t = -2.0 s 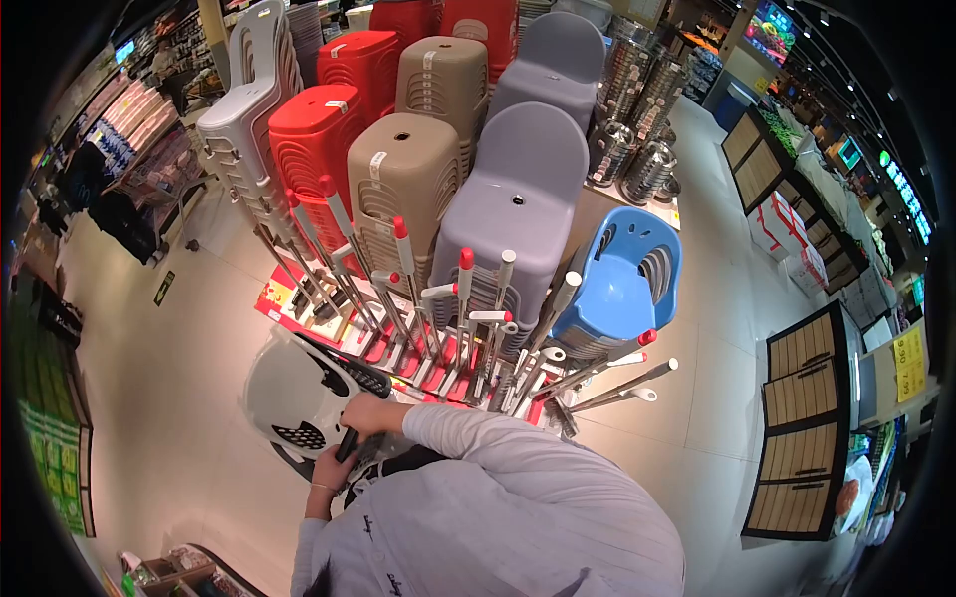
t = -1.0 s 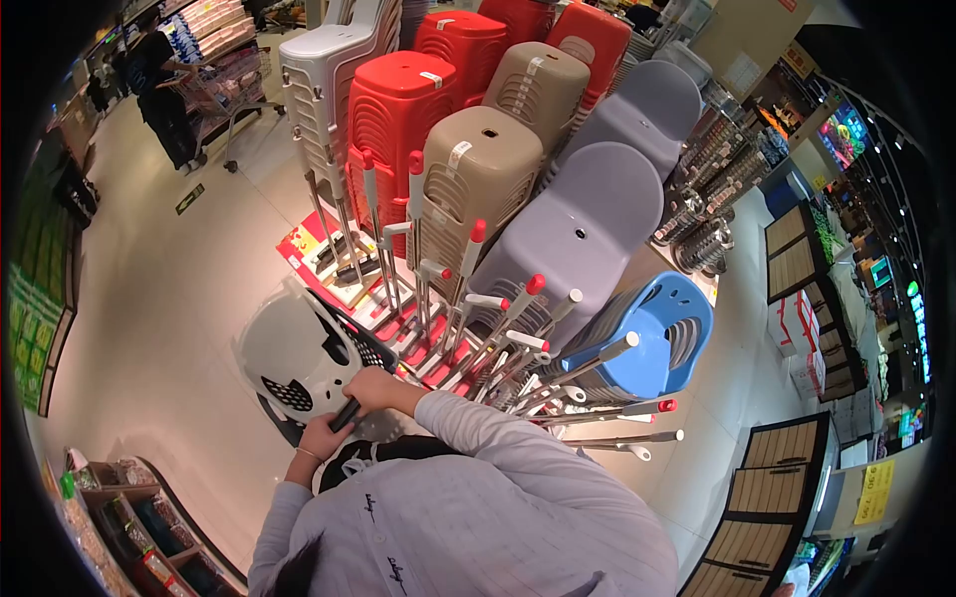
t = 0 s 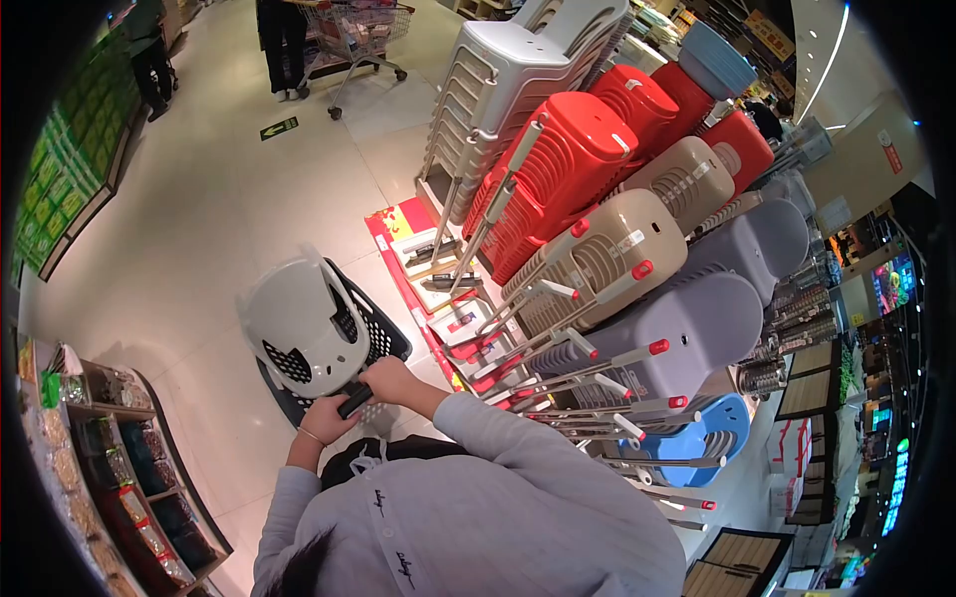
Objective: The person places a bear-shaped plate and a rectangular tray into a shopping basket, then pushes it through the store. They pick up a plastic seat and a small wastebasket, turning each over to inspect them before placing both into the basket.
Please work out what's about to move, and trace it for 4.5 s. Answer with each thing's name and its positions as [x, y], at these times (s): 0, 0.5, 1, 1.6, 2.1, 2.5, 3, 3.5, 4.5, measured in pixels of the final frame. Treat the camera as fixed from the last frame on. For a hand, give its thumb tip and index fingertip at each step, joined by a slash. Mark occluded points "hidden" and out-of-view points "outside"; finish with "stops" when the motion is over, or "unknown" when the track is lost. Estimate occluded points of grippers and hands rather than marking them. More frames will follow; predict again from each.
black wheeled shopping basket: [338, 352] [297, 254] [315, 156] [332, 84] [373, 51] [408, 35] [452, 27] [493, 29] [546, 43]
small white plastic chair: [306, 325] [292, 222] [319, 133] [337, 73] [383, 46] [419, 34] [462, 29] [502, 33] [553, 45]
left hand: [359, 415]/[350, 406] [277, 315]/[275, 305] [280, 206]/[279, 200] [301, 116]/[302, 114] [338, 73]/[341, 71] [375, 54]/[378, 49] [429, 43]/[433, 43] [473, 42]/[476, 42] [533, 51]/[534, 53]
right hand: [372, 403]/[371, 385] [295, 315]/[304, 305] [294, 207]/[303, 202] [312, 120]/[319, 120] [346, 76]/[351, 77] [382, 54]/[385, 57] [434, 46]/[439, 49] [477, 45]/[482, 49] [537, 59]/[541, 60]

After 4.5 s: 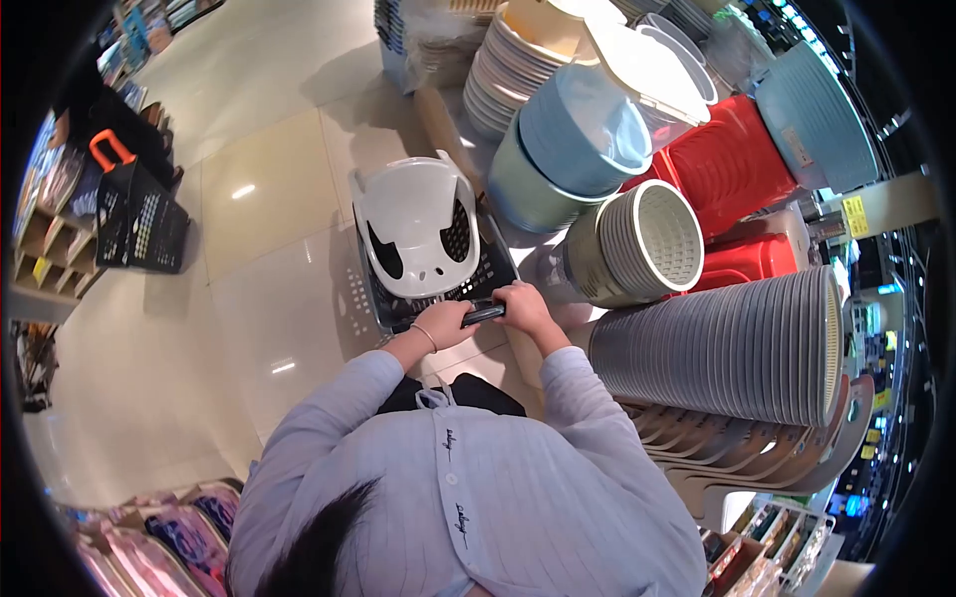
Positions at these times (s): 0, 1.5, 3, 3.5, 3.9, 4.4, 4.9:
black wheeled shopping basket: [436, 269] [418, 213] [404, 226] stops
small white plastic chair: [418, 224] [452, 118] [539, 100] stops
pale green perforated wastebasket: [657, 237] [659, 221] [694, 220] [665, 184] [659, 185] [651, 182] [603, 135]
left hand: [475, 328]/[466, 319] [449, 213]/[445, 209] [589, 163]/[585, 171] [574, 154]/[569, 128] [579, 152]/[575, 115] [558, 116]/[552, 104] [514, 98]/[507, 54]
right hand: [496, 318]/[500, 305] [630, 220]/[647, 218] [726, 308]/[746, 300] [719, 268]/[726, 255] [718, 253]/[717, 244] [722, 247]/[714, 232] [695, 173]/[669, 156]

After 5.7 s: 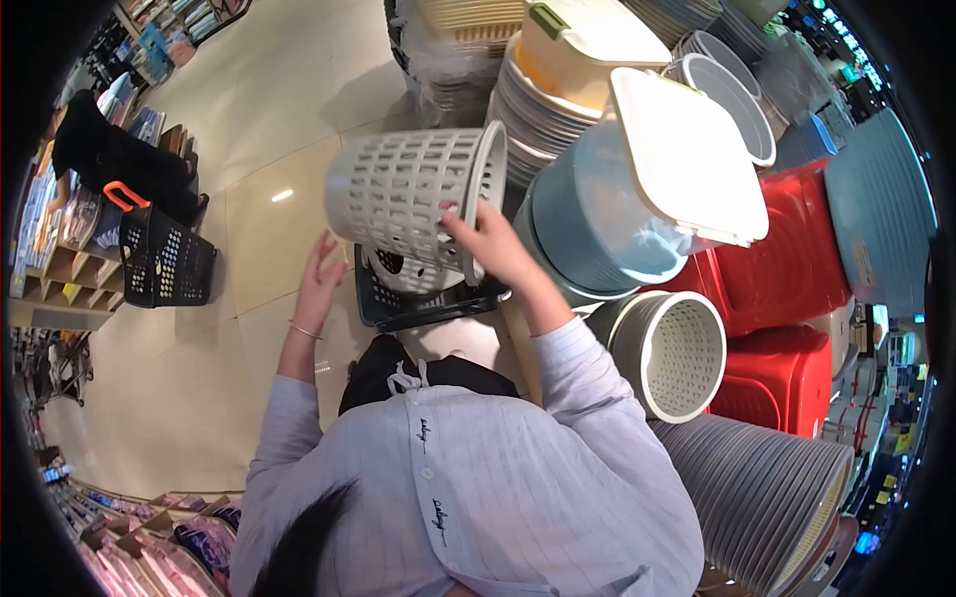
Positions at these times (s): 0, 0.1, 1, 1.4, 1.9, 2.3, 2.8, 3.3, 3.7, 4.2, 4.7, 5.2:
small white plastic chair: [406, 269] [406, 269] [409, 200] [403, 172] [395, 134] [395, 124] [422, 141] [433, 167] [426, 194] [426, 211] [425, 222] [425, 222]
pale green perforated wastebasket: [421, 197] [431, 204] [462, 224] [483, 212] [429, 231] [437, 249] [449, 290] [446, 277] [452, 279] [452, 279] [452, 279] hidden
left hand: [337, 259]/[323, 234] [359, 265]/[353, 242] [386, 279]/[388, 278] [368, 243]/[377, 244] [356, 193]/[368, 189] [362, 179]/[374, 178] [361, 199]/[373, 196] [363, 226]/[375, 223] [371, 264]/[381, 260] [380, 287]/[392, 277] [412, 303]/[419, 300] [479, 327]/[501, 302]
right hand: [448, 217]/[443, 208] [430, 230]/[431, 221] [419, 269]/[423, 246] [416, 278]/[420, 241] [398, 276]/[397, 271] [410, 283]/[410, 288] [410, 293]/[410, 298] [411, 311]/[422, 307] [428, 312]/[439, 307] [432, 289]/[442, 294] [457, 312]/[467, 309] [648, 405]/[662, 405]

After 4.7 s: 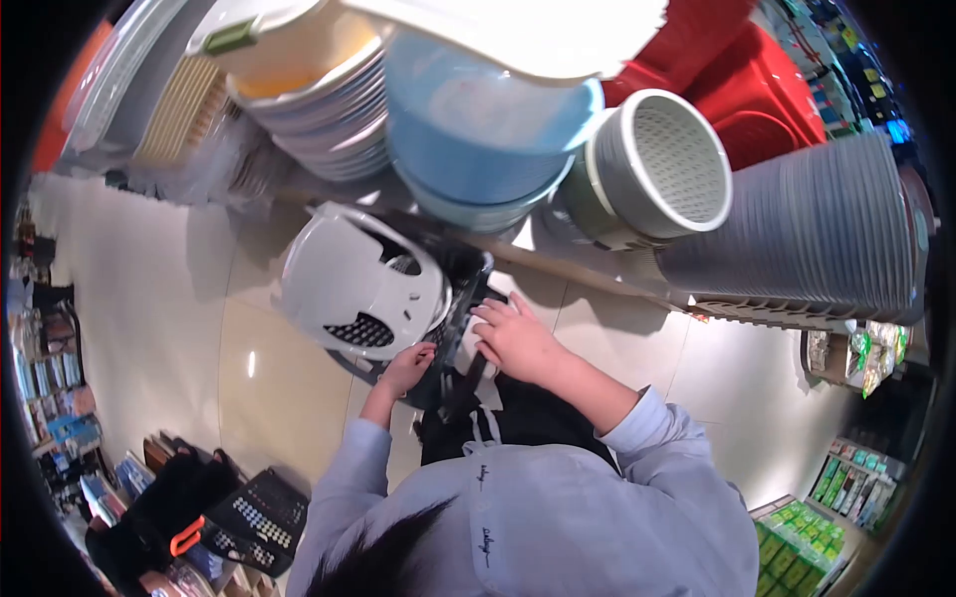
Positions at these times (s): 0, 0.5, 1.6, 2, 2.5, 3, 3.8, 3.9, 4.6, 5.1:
pale green perforated wastebasket: [669, 163] [677, 166] [793, 168] [646, 231] [663, 237] [715, 303] [655, 289] [650, 296] [604, 267] [607, 260]
left hand: [432, 358]/[432, 348] [504, 328]/[497, 292] [646, 308]/[628, 257] [564, 353]/[565, 302] [631, 408]/[596, 344] [643, 471]/[616, 371] [536, 378]/[554, 338] [533, 375]/[550, 338] [465, 399]/[476, 336] [488, 414]/[489, 339]
right hand: [480, 347]/[482, 333] [697, 236]/[707, 224] [870, 286]/[879, 285] [757, 331]/[758, 309] [736, 300]/[717, 277] [778, 329]/[752, 318] [777, 310]/[805, 284] [779, 344]/[802, 315] [722, 376]/[713, 360] [719, 338]/[742, 316]

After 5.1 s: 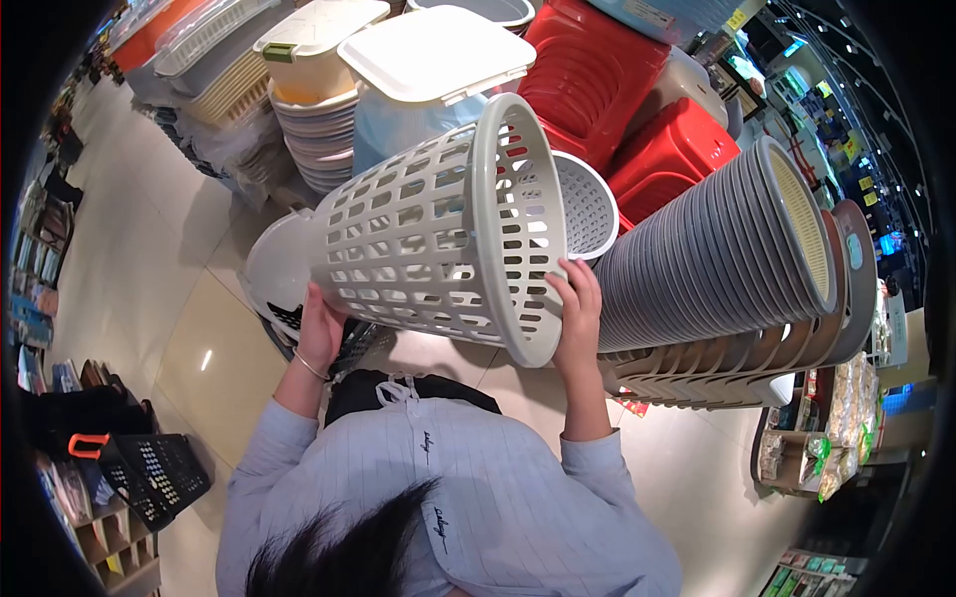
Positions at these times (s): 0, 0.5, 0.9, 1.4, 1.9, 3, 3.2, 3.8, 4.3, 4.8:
small white plastic chair: [284, 269] [284, 269] [284, 269] [284, 269] [284, 269] [284, 269] [284, 269] [269, 264] [259, 259] [227, 237]
pale green perforated wastebasket: [445, 236] [446, 243] [393, 234] [421, 244] [494, 272] [416, 244] [361, 244] [342, 250] [351, 230] [347, 228]
left hand: [307, 283]/[338, 258] [357, 301]/[347, 264] [306, 288]/[339, 274] [304, 283]/[324, 265] [431, 391]/[458, 343] [277, 305]/[277, 292] [312, 347]/[306, 342] [325, 341]/[328, 347] [309, 329]/[310, 335] [250, 285]/[254, 289]
right hand: [536, 310]/[548, 278] [556, 289]/[560, 265] [519, 309]/[529, 264] [520, 290]/[540, 256] [493, 306]/[504, 283] [460, 272]/[457, 262] [419, 259]/[420, 250] [368, 225]/[381, 216] [382, 202]/[398, 190] [385, 190]/[399, 175]

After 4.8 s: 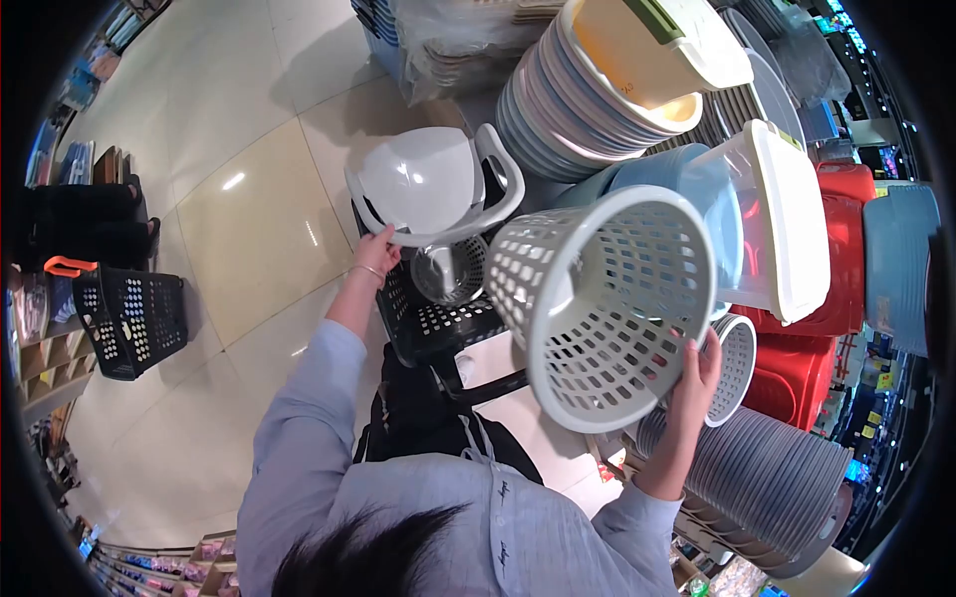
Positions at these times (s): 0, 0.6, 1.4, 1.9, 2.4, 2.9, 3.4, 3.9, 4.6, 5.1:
small white plastic chair: [430, 185] [417, 154] [425, 152] [436, 214] [447, 228] stops
pale green perforated wastebasket: [600, 301] [461, 287] [464, 266] [464, 266] [464, 266] hidden hidden hidden hidden hidden
lavender-gray perforated wastebasket: [726, 370] [726, 370] [726, 370] [726, 370] [726, 370] [719, 368] [716, 359] [779, 386] [700, 393] [689, 413]
left hand: [390, 225]/[390, 229] [378, 168]/[377, 174] [381, 194]/[380, 201] [403, 284]/[403, 282] [403, 292]/[409, 298] [506, 281]/[502, 275] [619, 409]/[621, 406] [648, 445]/[652, 438] [669, 476]/[682, 424] [626, 469]/[648, 440]
right hand: [692, 342]/[701, 324] [512, 260]/[515, 246] [497, 280]/[502, 268] [525, 309]/[523, 291] [636, 422]/[644, 409] [705, 429]/[722, 425] [706, 417]/[711, 415] [764, 488]/[779, 490] [694, 506]/[718, 491] [726, 479]/[738, 458]

